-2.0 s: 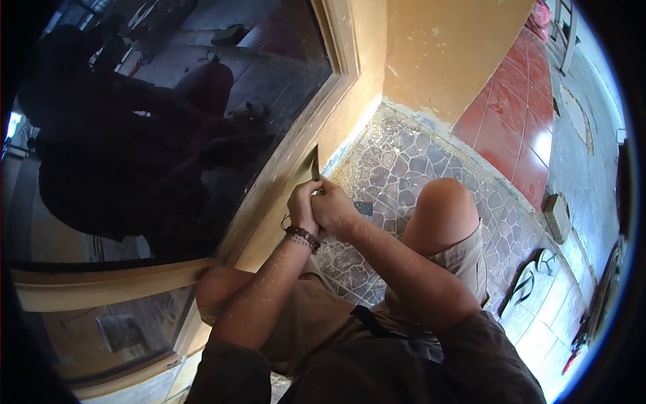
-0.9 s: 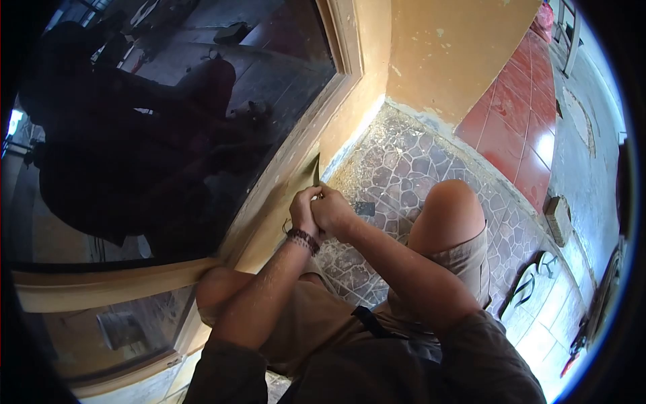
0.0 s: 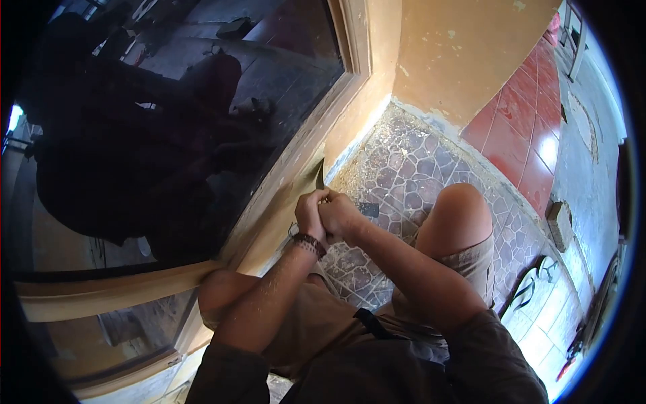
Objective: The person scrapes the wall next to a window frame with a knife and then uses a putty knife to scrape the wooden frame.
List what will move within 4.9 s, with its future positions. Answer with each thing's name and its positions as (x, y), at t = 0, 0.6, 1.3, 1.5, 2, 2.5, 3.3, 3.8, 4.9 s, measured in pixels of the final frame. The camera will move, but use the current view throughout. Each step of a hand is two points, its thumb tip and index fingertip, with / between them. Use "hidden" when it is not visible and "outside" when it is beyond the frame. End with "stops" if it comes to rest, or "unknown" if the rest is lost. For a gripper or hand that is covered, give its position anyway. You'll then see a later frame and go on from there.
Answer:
left hand: (319, 190)/(326, 194) (321, 188)/(327, 193) (326, 191)/(328, 193) (330, 193)/(330, 195) (320, 191)/(327, 197) (324, 191)/(327, 195) (328, 184)/(330, 190) (332, 187)/(330, 191) (335, 182)/(332, 188)
right hand: (315, 211)/(316, 200) (319, 207)/(319, 197) (323, 206)/(320, 199) (325, 208)/(322, 199) (316, 207)/(318, 195) (321, 205)/(316, 199) (321, 200)/(318, 199) (323, 203)/(320, 201) (329, 195)/(325, 194)

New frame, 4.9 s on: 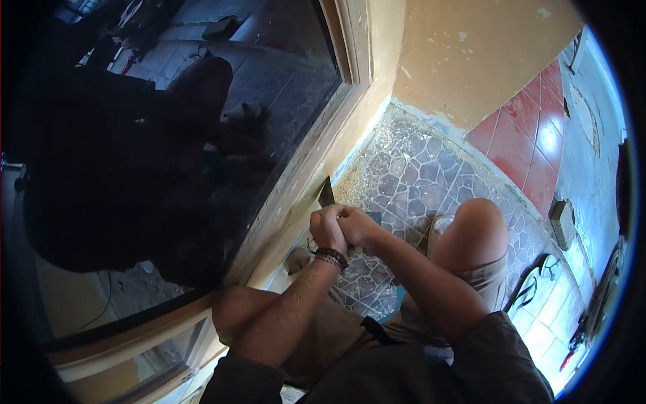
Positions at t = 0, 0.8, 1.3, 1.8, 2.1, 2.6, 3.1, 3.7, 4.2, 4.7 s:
metal putty knife with wooden handle: (327, 198) (330, 199) (333, 200) (348, 204) (350, 221) (347, 236) (341, 223) (348, 196) (341, 209) (334, 215)
left hand: (336, 205)/(333, 209) (343, 207)/(336, 205) (336, 209)/(340, 213) (351, 211)/(356, 217) (351, 227)/(359, 229) (353, 245)/(351, 243) (362, 245)/(350, 240) (467, 394)/(472, 369) (502, 397)/(497, 375) outside/(500, 393)
right hand: (330, 219)/(326, 216) (336, 220)/(330, 218) (333, 219)/(325, 221) (345, 226)/(340, 225) (351, 237)/(345, 232) (347, 248)/(343, 260) (334, 238)/(332, 239) (371, 208)/(335, 198) (360, 231)/(363, 211) (356, 235)/(358, 214)

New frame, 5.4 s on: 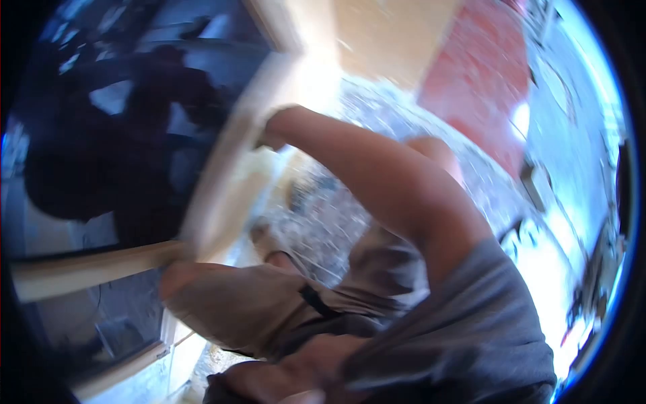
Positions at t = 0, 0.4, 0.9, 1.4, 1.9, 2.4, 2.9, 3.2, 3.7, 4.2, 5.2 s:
metal putty knife with wooden handle: (264, 141) (281, 125) (331, 116) (332, 122) (290, 182) (275, 167) (287, 150) (286, 152) (284, 155) (278, 149) (280, 155)
left hand: (390, 324)/(434, 309) (387, 308)/(421, 307) (419, 334)/(442, 341) (379, 303)/(394, 317) (297, 210)/(284, 200) (300, 183)/(280, 168) (300, 183)/(273, 164) (299, 179)/(270, 164) (298, 170)/(273, 171) (295, 162)/(277, 171) (298, 165)/(276, 162)
right hand: (255, 173)/(244, 161) (231, 200)/(225, 185) (299, 141)/(308, 132) (330, 134)/(338, 138) (280, 189)/(289, 183) (279, 169)/(279, 168) (283, 160)/(280, 166) (288, 160)/(281, 168) (283, 164)/(277, 172) (276, 151)/(271, 171) (271, 169)/(285, 151)

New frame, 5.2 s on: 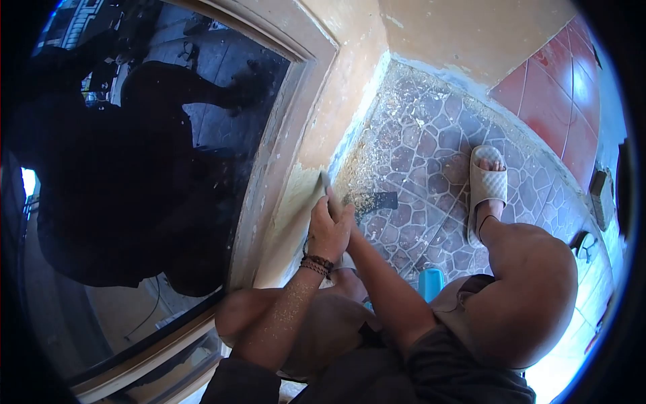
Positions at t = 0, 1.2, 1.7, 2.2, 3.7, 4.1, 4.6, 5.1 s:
metal putty knife with wooden handle: (326, 187) (342, 192) (314, 181) (307, 179) (306, 175) (311, 190) (312, 191) (312, 184)
left hand: (350, 207)/(323, 197) (345, 209)/(318, 195) (324, 188)/(313, 197) (330, 202)/(314, 195) (300, 207)/(312, 204) (301, 206)/(309, 217) (324, 221)/(311, 218) (318, 222)/(310, 220)
right hand: (317, 203)/(332, 175) (337, 199)/(344, 202) (309, 205)/(326, 171) (303, 192)/(315, 174) (301, 182)/(307, 174) (312, 185)/(302, 214) (317, 162)/(309, 192) (314, 158)/(306, 188)

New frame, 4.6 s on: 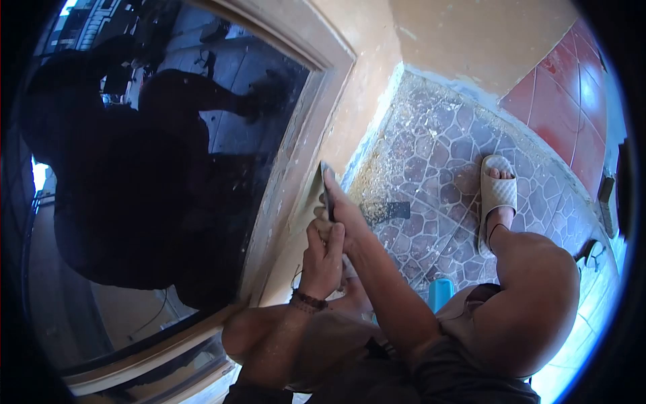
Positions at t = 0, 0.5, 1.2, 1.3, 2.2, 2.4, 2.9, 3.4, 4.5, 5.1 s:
metal putty knife with wooden handle: (328, 197) (328, 190) (319, 207) (322, 200) (320, 197) (316, 208) (317, 205) (317, 204) (324, 178) (320, 194)
left hand: (339, 226)/(326, 224) (333, 227)/(325, 226) (323, 238)/(320, 231) (326, 234)/(323, 230) (322, 230)/(322, 227) (321, 243)/(320, 237) (324, 239)/(321, 233) (324, 238)/(322, 230) (330, 220)/(327, 217) (326, 233)/(323, 228)
right hand: (333, 169)/(325, 198) (331, 165)/(322, 194) (323, 178)/(313, 205) (326, 172)/(316, 201) (326, 169)/(318, 204) (320, 181)/(313, 212) (322, 179)/(314, 215) (322, 173)/(312, 206) (333, 150)/(319, 186) (327, 168)/(319, 203)

